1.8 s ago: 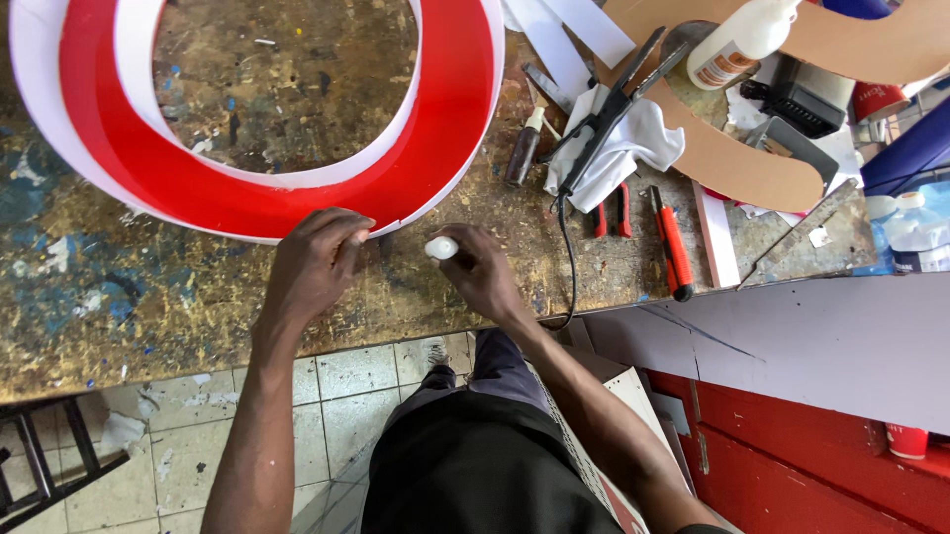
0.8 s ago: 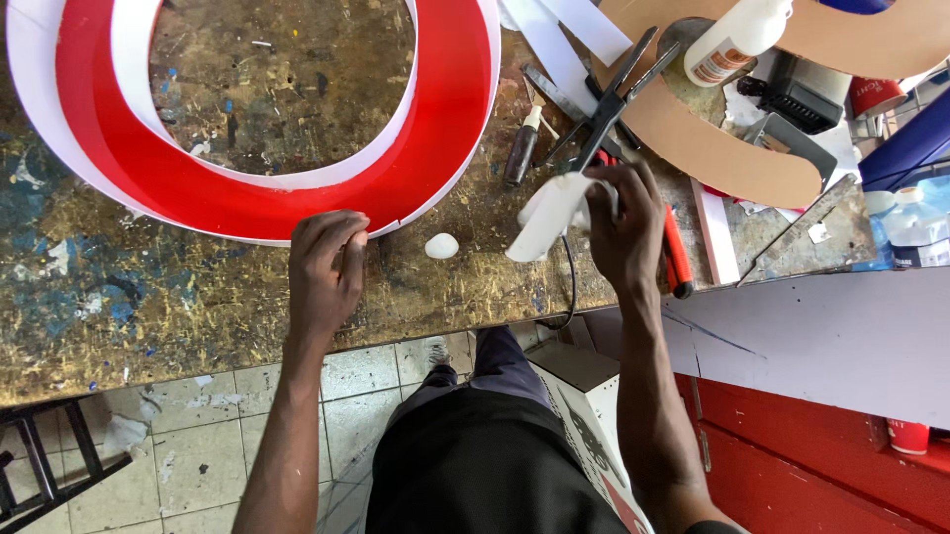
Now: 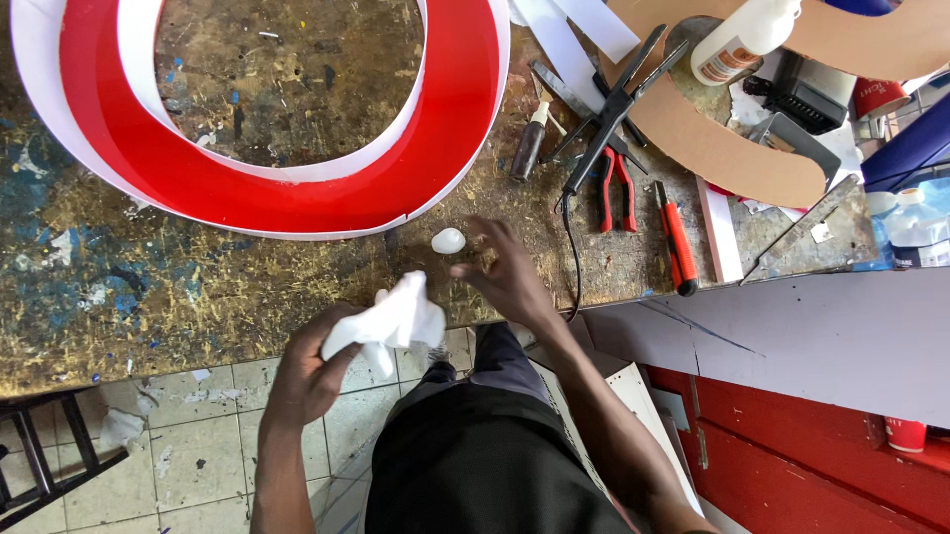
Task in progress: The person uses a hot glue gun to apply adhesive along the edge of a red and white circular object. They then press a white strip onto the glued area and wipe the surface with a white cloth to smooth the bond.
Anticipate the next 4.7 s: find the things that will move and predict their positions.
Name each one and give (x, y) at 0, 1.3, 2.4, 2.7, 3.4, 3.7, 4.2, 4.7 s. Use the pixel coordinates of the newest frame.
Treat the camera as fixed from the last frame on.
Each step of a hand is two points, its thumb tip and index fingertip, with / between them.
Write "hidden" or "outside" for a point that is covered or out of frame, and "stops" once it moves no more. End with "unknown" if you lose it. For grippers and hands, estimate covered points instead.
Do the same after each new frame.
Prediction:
white cloth: (389, 322) (411, 288) (409, 230) (416, 233) (411, 230) stops
red and white ring: (282, 203) (282, 203) (309, 193) (311, 192) (311, 189) (309, 192) (311, 187) (301, 190)
left hand: (358, 342)/(371, 318) (362, 306)/(321, 274) (381, 236)/(374, 224) (387, 251)/(387, 246) (376, 233)/(373, 227) (374, 231)/(375, 226) (371, 225)/(376, 222) (381, 220)/(380, 219)
right hand: (450, 271)/(461, 221) (497, 253)/(494, 239) (451, 209)/(423, 199) (454, 225)/(421, 202) (434, 212)/(419, 195) (432, 208)/(414, 200) (426, 198)/(417, 204) (426, 198)/(420, 205)

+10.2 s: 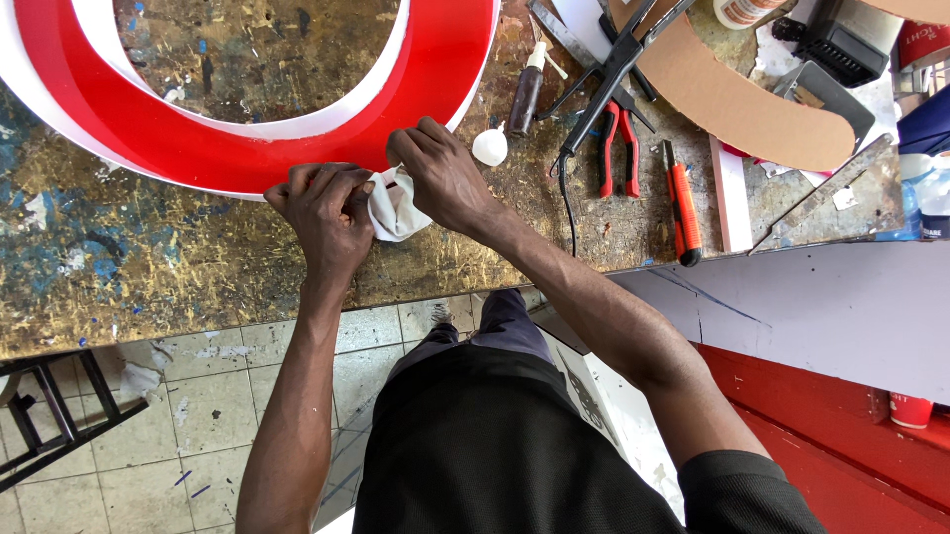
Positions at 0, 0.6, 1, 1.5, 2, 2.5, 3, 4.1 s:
left hand: (367, 170)/(369, 174) (368, 171)/(370, 175) (366, 170)/(367, 175) (366, 170)/(368, 173) (345, 187)/(355, 182) (360, 201)/(348, 187) (355, 193)/(361, 182) (363, 179)/(361, 178)

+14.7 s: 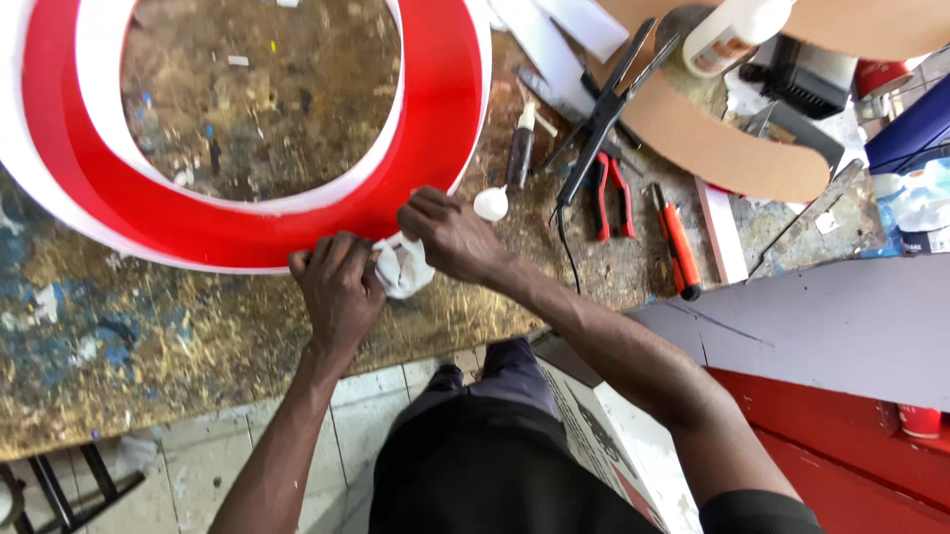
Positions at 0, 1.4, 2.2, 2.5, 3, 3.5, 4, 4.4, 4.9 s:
white cloth: (402, 267) (401, 269) (400, 268) (399, 270) (359, 239) (396, 287) (407, 306) (401, 296) (386, 291)
red and white ring: (287, 236) (291, 228) (279, 242) (283, 247) (245, 198) (281, 258) (272, 264) stops
left hand: (374, 248)/(374, 248) (369, 249)/(372, 249) (370, 253)/(371, 251) (369, 256)/(368, 258) (327, 218)/(324, 225) (363, 279)/(363, 268) (348, 330)/(357, 317) (351, 297)/(341, 291) (370, 288)/(347, 272)
right hand: (420, 225)/(414, 235) (410, 224)/(410, 237) (406, 232)/(403, 233) (410, 233)/(405, 236) (371, 198)/(359, 195) (407, 255)/(400, 247) (461, 288)/(445, 291) (442, 266)/(427, 257) (401, 268)/(391, 256)

